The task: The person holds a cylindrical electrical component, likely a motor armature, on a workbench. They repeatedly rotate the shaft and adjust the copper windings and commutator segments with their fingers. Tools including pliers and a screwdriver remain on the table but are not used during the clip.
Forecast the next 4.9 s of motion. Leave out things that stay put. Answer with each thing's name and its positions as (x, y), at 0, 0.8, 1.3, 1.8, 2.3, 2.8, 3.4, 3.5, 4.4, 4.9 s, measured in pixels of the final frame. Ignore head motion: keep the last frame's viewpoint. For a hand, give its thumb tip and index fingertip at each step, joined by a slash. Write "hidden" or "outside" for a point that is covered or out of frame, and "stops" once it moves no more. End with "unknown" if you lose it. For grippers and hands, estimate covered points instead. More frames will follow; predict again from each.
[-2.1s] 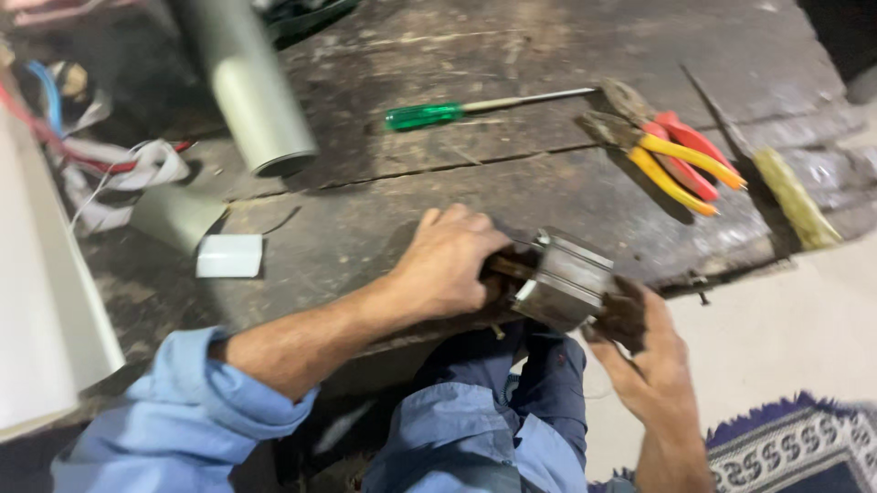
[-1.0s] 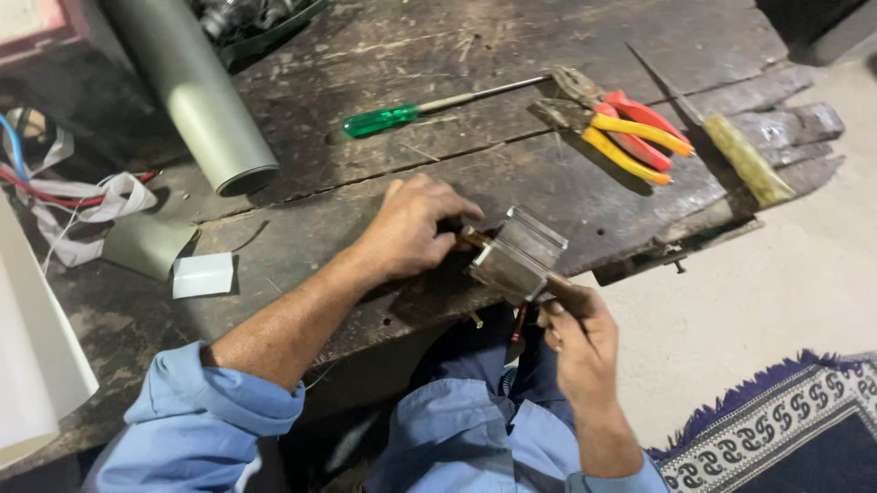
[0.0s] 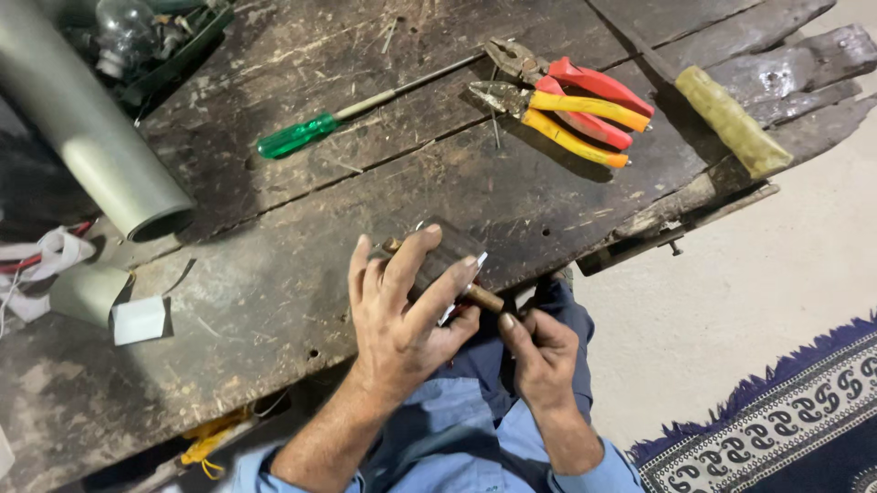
left hand: (469, 308)/(470, 266) (476, 340)/(452, 253) (540, 437)/(536, 422) (433, 333)/(438, 345) (401, 336)/(402, 321) (421, 239)/(434, 180) (423, 260)/(441, 194) (424, 259)/(438, 199) (366, 235)/(366, 192) (365, 222)/(363, 195)
right hand: (508, 320)/(520, 351) (566, 441)/(563, 439) (601, 451)/(612, 446) (497, 340)/(493, 321) (487, 355)/(491, 343) (474, 346)/(490, 339) (470, 350)/(476, 326) (469, 356)/(473, 334) (458, 312)/(458, 305) (485, 303)/(474, 290)

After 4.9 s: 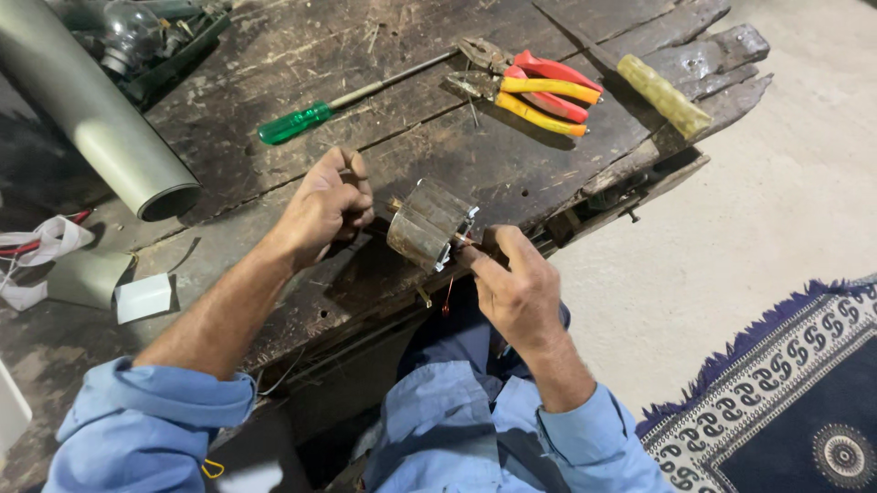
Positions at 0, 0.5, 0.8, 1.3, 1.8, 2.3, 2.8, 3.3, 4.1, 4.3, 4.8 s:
metal motor stator with copper winding and rod: (432, 225) (424, 220) (423, 220) (423, 218) (425, 227) (464, 251) (505, 262) (493, 240) (498, 243) (502, 242) (497, 248)
left hand: (362, 198)/(360, 173) (367, 225)/(373, 212) (376, 221)/(384, 190) (379, 218)/(390, 179) (379, 223)/(390, 199) (403, 266)/(401, 240) (406, 272)/(425, 244) (399, 261)/(416, 231) (408, 257)/(426, 235) (410, 259)/(430, 233) (403, 256)/(427, 234)
right hand: (477, 259)/(467, 245) (468, 263)/(459, 246) (489, 255)/(489, 236) (497, 248)/(479, 227) (528, 276)/(524, 265) (507, 277)/(506, 242) (545, 276)/(547, 235) (533, 264)/(523, 239) (532, 255)/(520, 228) (534, 258)/(525, 224) (536, 251)/(525, 226)

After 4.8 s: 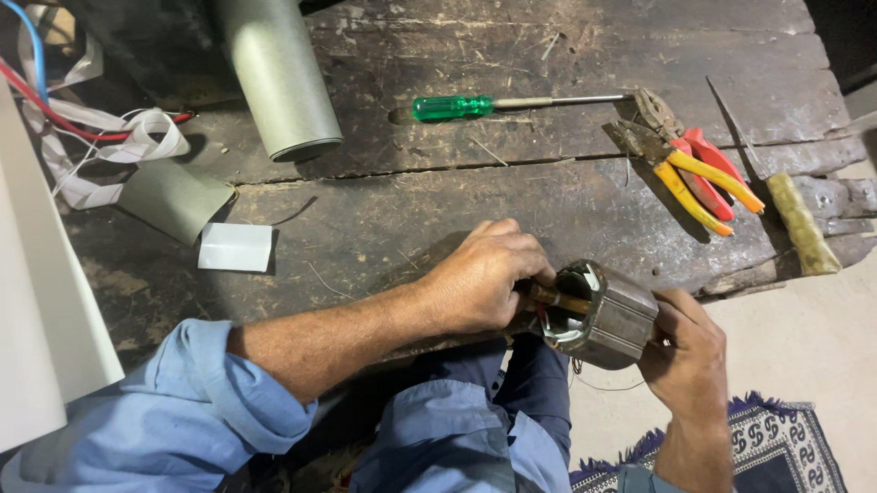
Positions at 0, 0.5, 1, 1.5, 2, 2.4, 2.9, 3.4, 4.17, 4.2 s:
metal motor stator with copper winding and rod: (600, 315) (607, 339) (591, 289) (572, 280) (569, 269) (587, 287) (591, 289) (584, 292) (585, 282) (593, 283)
left hand: (510, 291)/(547, 280) (521, 314)/(551, 311) (503, 280)/(530, 261) (486, 264)/(525, 243) (573, 345)/(555, 214) (572, 339)/(622, 256) (577, 329)/(617, 254) (549, 352)/(621, 237) (513, 295)/(481, 209) (514, 294)/(482, 209)
right hand: (630, 329)/(632, 302) (623, 330)/(629, 304) (619, 307)/(630, 290) (592, 313)/(618, 290) (581, 308)/(617, 291) (591, 315)/(605, 330) (578, 371)/(597, 404) (572, 408)/(606, 370) (552, 314)/(619, 244) (556, 316)/(624, 248)

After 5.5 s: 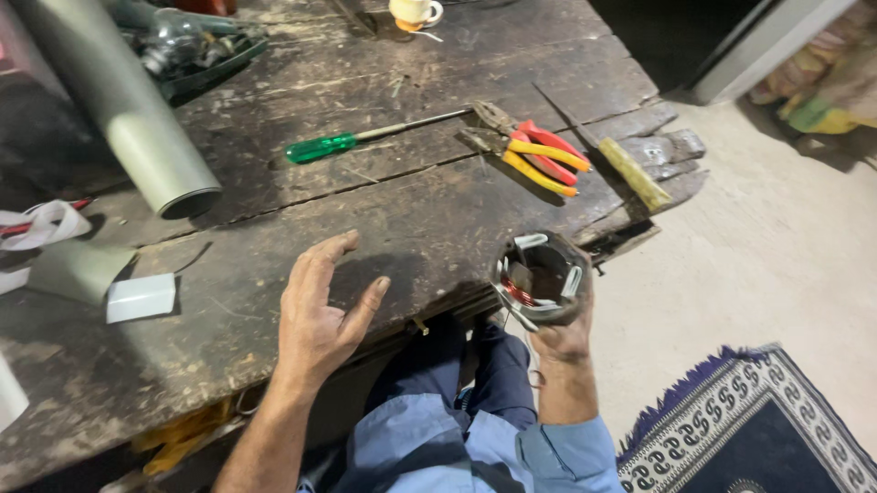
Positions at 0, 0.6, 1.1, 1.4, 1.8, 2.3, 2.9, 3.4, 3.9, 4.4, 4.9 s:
metal motor stator with copper winding and rod: (540, 279) (429, 244) (437, 244) (433, 243) (435, 241) (429, 250) stops
left hand: (383, 283)/(354, 239) (362, 276)/(342, 236) (434, 296)/(399, 225) (420, 279)/(409, 221) (420, 291)/(407, 226) (471, 375)/(485, 338) (497, 379)/(489, 382) (420, 319)/(430, 328) (396, 306)/(409, 311) (392, 236)/(381, 205) (448, 238)/(447, 200)
right hand: (541, 329)/(555, 239) (416, 287)/(451, 210) (478, 308)/(485, 285) (507, 333)/(499, 312) (486, 368)/(478, 351) (502, 413)/(495, 386) (575, 362)/(584, 359) (472, 333)/(474, 318) (466, 348)/(461, 334) (480, 334)/(485, 331) (456, 323)/(463, 328)

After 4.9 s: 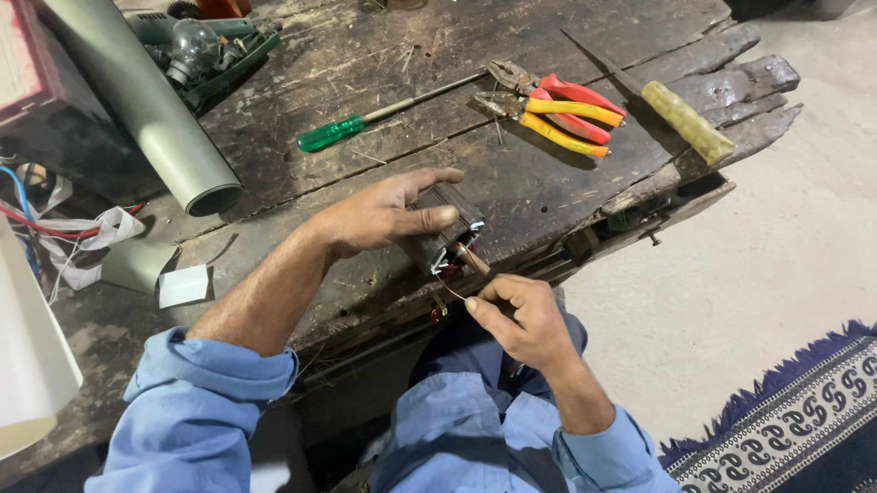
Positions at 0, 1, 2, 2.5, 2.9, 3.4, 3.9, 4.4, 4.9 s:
left hand: (450, 215)/(459, 174) (403, 201)/(404, 175) (393, 200)/(394, 187) (379, 218)/(384, 207) (384, 227)/(400, 196) (388, 218)/(414, 186) (395, 223)/(400, 200) (399, 222)/(405, 199) (402, 249)/(413, 227)
right hand: (473, 302)/(484, 308) (471, 274)/(478, 254) (479, 275)/(465, 254) (481, 274)/(462, 255) (477, 290)/(489, 262) (505, 271)/(504, 256) (526, 303)/(540, 321) (467, 296)/(489, 249) (470, 286)/(495, 255)

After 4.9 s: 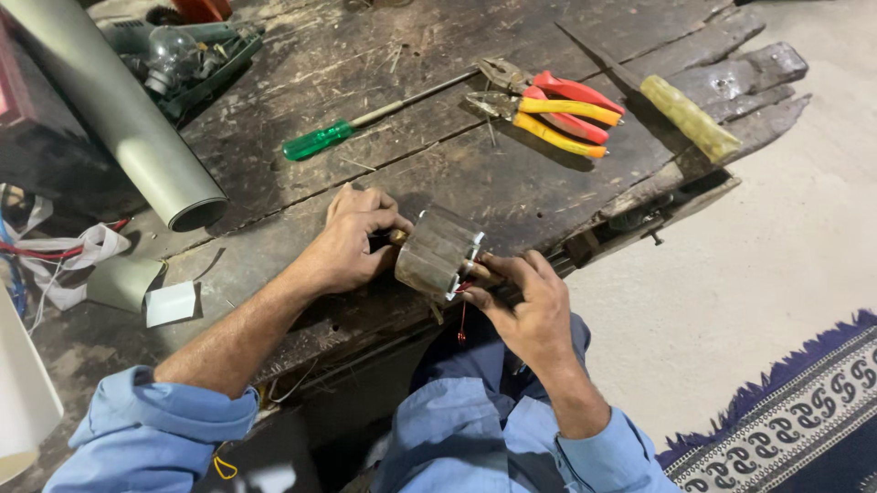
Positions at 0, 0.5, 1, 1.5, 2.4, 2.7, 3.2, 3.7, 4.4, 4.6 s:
metal motor stator with copper winding and rod: (438, 255) (444, 257) (442, 257) (441, 252) (439, 242) (467, 245) (551, 259) (570, 266) (450, 237) (450, 237)
left hand: (395, 256)/(406, 233) (397, 255)/(411, 234) (453, 306)/(450, 227) (466, 294)/(461, 237) (415, 312)/(397, 268) (424, 346)/(421, 341) (436, 352)/(437, 345) (434, 351)/(435, 345) (424, 348)/(426, 341) (432, 322)/(414, 291)
right hand: (466, 295)/(491, 261) (475, 289)/(503, 293) (487, 285)/(503, 299) (491, 306)/(516, 332) (435, 315)/(492, 208) (475, 289)/(464, 194) (578, 303)/(560, 208) (591, 308)/(571, 202) (475, 277)/(492, 192) (545, 258)/(555, 241)

